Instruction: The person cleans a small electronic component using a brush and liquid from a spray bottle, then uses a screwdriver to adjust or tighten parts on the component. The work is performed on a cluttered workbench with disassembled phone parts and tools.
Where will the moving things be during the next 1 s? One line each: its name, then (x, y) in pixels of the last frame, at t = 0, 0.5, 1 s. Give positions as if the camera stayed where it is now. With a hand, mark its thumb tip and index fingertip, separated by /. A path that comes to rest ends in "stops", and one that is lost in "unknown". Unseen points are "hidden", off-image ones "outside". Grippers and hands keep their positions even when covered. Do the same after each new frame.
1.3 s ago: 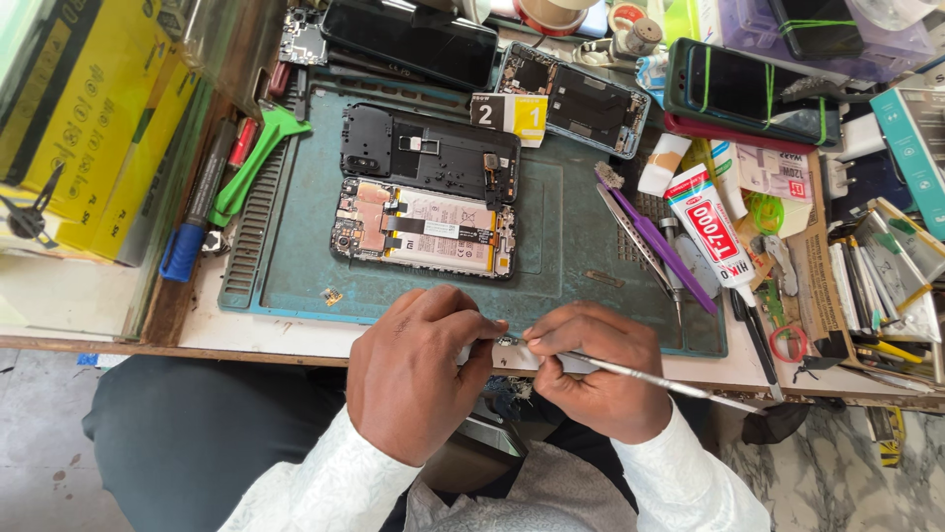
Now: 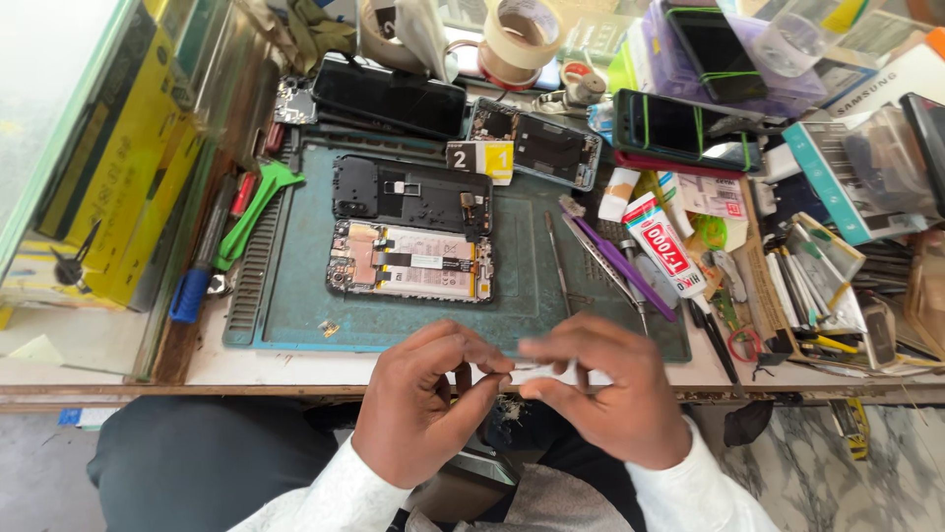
small circuit board: (496, 377) (526, 381) (520, 382)
left hand: (490, 384)/(502, 367) (510, 392)/(520, 350) (509, 386)/(525, 370)
right hand: (529, 377)/(533, 339) (541, 390)/(532, 360) (547, 388)/(545, 370)

